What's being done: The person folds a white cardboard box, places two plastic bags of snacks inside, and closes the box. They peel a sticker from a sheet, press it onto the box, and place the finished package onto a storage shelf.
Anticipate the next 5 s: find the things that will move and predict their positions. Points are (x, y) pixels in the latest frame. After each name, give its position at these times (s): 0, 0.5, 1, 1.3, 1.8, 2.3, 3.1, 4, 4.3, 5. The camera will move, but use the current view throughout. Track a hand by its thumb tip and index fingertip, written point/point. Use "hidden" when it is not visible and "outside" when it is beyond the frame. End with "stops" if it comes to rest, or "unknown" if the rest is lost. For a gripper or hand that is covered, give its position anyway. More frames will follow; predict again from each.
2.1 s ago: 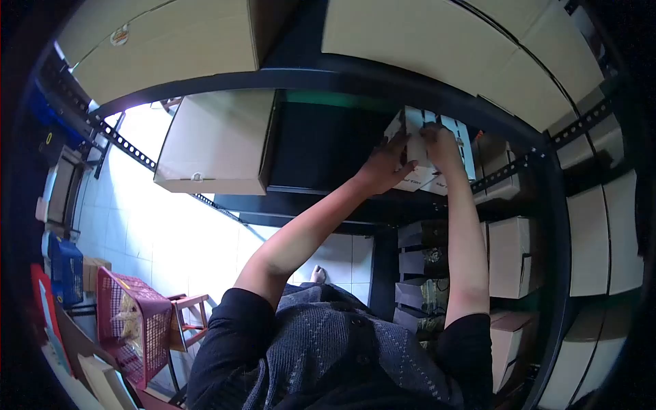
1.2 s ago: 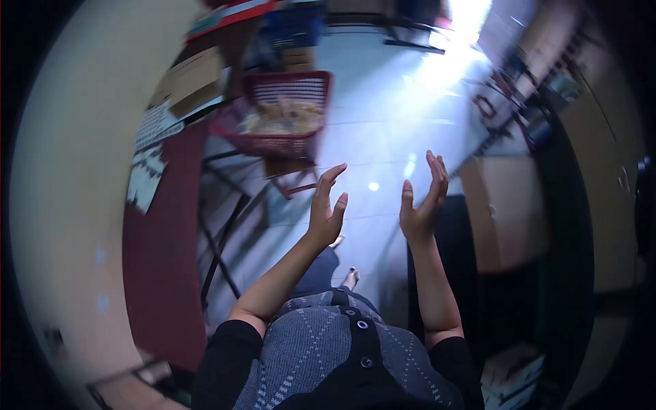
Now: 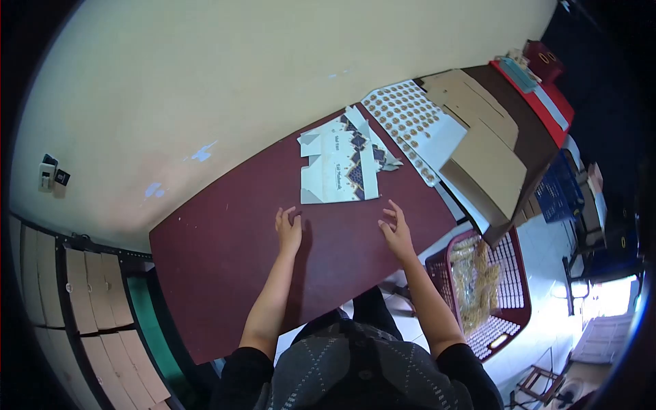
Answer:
white patterned cardboard box: (340, 164) (335, 168) (316, 162) (307, 202) (290, 250) (293, 274) (279, 282) (290, 271) (299, 271) (301, 262)
left hand: (297, 217)/(292, 208) (308, 198)/(298, 197) (320, 216)/(318, 215) (312, 258)/(311, 249) (255, 280)/(253, 267) (255, 262)/(248, 239) (273, 300)/(245, 254) (261, 281)/(251, 254) (285, 289)/(287, 268) (284, 277)/(285, 248)
right hand: (380, 224)/(390, 202) (370, 177)/(374, 167) (330, 193)/(331, 153) (315, 237)/(313, 185) (320, 270)/(315, 266) (318, 288)/(307, 284) (320, 280)/(310, 283) (346, 240)/(341, 239) (344, 243)/(335, 242) (328, 227)/(343, 206)

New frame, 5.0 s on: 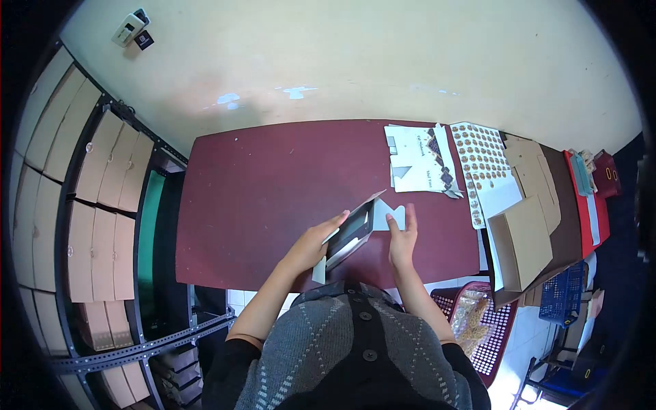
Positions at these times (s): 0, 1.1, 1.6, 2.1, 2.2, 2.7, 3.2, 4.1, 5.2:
white patterned cardboard box: (354, 234) (335, 249) (338, 253) (342, 248) (344, 246) (349, 246) (357, 250) (354, 250) (355, 240)
left hand: (332, 239)/(351, 213) (338, 241)/(353, 218) (330, 256)/(337, 214) (315, 238)/(333, 215) (301, 255)/(323, 221) (325, 244)/(333, 228) (334, 248)/(343, 235) (334, 242)/(337, 233) (351, 267)/(337, 222)
right hand: (390, 215)/(409, 204) (361, 243)/(349, 222) (361, 243)/(348, 244) (376, 232)/(362, 240) (380, 225)/(364, 235) (326, 267)/(316, 258) (348, 271)/(346, 254) (356, 271)/(356, 245) (364, 247)/(371, 223)

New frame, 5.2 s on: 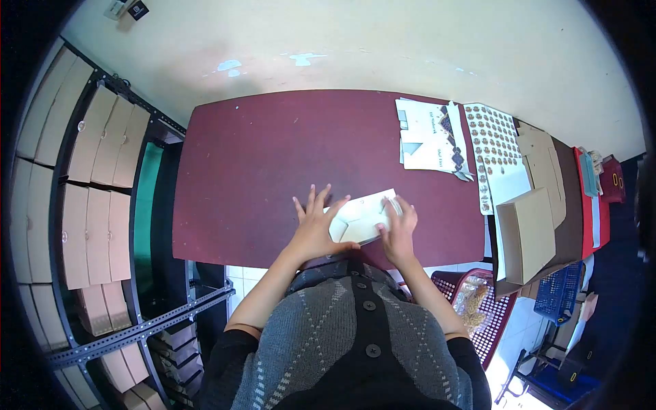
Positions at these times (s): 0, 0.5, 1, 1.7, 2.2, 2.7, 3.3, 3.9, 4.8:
white patterned cardboard box: (362, 218) (367, 208) (378, 202) (367, 208) stops
brown cardboard box: (527, 235) (527, 235) (527, 235) (527, 235) (527, 235) (527, 235) (529, 231) (576, 291) outside
left hand: (357, 248)/(344, 199) (352, 221)/(352, 182) (346, 205)/(337, 194) (347, 210)/(336, 191) (387, 209)/(378, 166) (490, 255)/(494, 231) (514, 258)/(497, 239) (539, 305)/(546, 261) outside
right hand: (372, 227)/(380, 201) (411, 226)/(397, 226) (393, 210)/(405, 190) (392, 220)/(405, 194) (426, 232)/(445, 213) (522, 283)/(530, 283) (547, 249)/(546, 246) (543, 355)/(545, 351) outside

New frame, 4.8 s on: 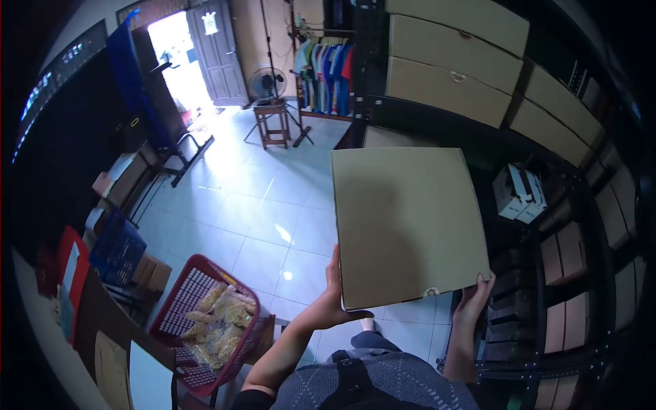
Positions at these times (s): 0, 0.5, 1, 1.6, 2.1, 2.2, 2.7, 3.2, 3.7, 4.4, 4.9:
brown cardboard box: (408, 225) (414, 155) (406, 156) (406, 151) (406, 151) (406, 151) (406, 151) hidden hidden hidden hidden
clear plastic bag of snacks: hidden hidden hidden hidden hidden hidden (229, 344) (229, 344) (217, 343) (202, 403) outside
left hand: (371, 317)/(332, 248) (375, 175)/(364, 154) (366, 173)/(352, 169) (305, 239)/(285, 228) (219, 373)/(204, 372) (227, 379)/(213, 375) (255, 365)/(251, 365) (243, 357)/(245, 359) (223, 338)/(229, 344) (203, 403)/outside outside
right hand: (480, 275)/(482, 267) (456, 190)/(458, 187) (450, 183)/(455, 175) (399, 208)/(420, 184) (250, 305)/(239, 276) (237, 317)/(225, 290) (229, 318)/(214, 303) (245, 339)/(232, 335) (223, 336)/(221, 333) (199, 401)/(187, 396) outside

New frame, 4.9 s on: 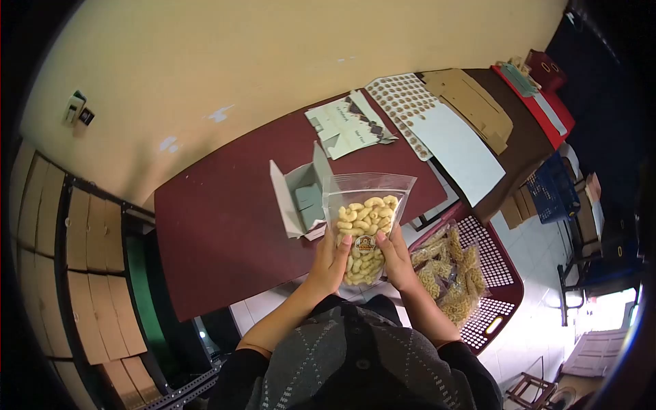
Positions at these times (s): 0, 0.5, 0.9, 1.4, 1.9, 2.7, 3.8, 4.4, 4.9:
clear plastic bag of snacks: (366, 228) (305, 237) (310, 211) (321, 201) (323, 152) (295, 183) (306, 183) (313, 191) (311, 199)
left hand: (353, 236)/(347, 215) (290, 246)/(287, 229) (310, 240)/(291, 202) (309, 180)/(309, 181) (267, 152)/(269, 126) (264, 179)/(284, 172) (302, 179)/(301, 169) (304, 220)/(284, 172) (302, 228)/(287, 185)
right hand: (373, 236)/(377, 212) (310, 242)/(314, 213) (307, 208)/(308, 195) (328, 175)/(325, 176) (344, 131)/(334, 123) (305, 167)/(300, 169) (322, 162)/(308, 146) (335, 173)/(324, 170) (336, 182)/(324, 178)

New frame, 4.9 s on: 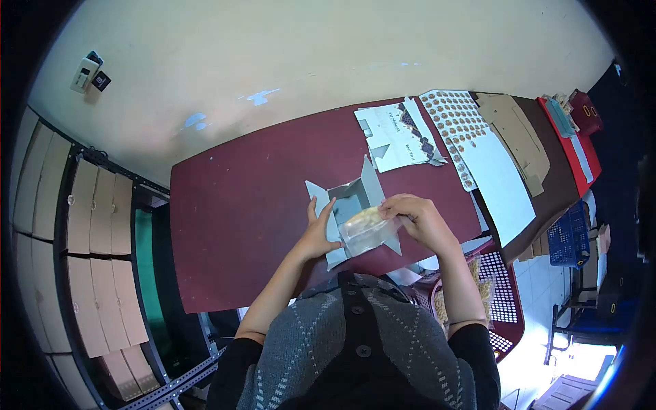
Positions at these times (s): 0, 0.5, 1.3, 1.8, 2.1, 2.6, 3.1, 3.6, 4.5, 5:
white patterned cardboard box: (354, 213) (351, 213) (352, 212) (343, 220) (346, 225) (348, 218) (349, 223) (349, 227) stops
clear plastic bag of snacks: (367, 229) (358, 236) (360, 236) (356, 244) (368, 248) (367, 243) (359, 247) (355, 250) (364, 251) (364, 251)
left hand: (343, 248)/(334, 198) (340, 246)/(336, 203) (349, 236)/(350, 223) (356, 268)/(350, 232) (363, 274)/(361, 233) (360, 261)/(359, 244) (354, 263)/(347, 251) (345, 261)/(339, 260) (452, 307)/(466, 298) (439, 298)/(444, 294)
right hand: (401, 220)/(391, 214) (380, 232)/(372, 228) (371, 227)/(367, 220) (370, 237)/(366, 230) (390, 269)/(366, 232) (380, 253)/(366, 237) (374, 261)/(369, 248) (372, 260)/(364, 251) (466, 312)/(472, 303) (445, 323)/(456, 320)

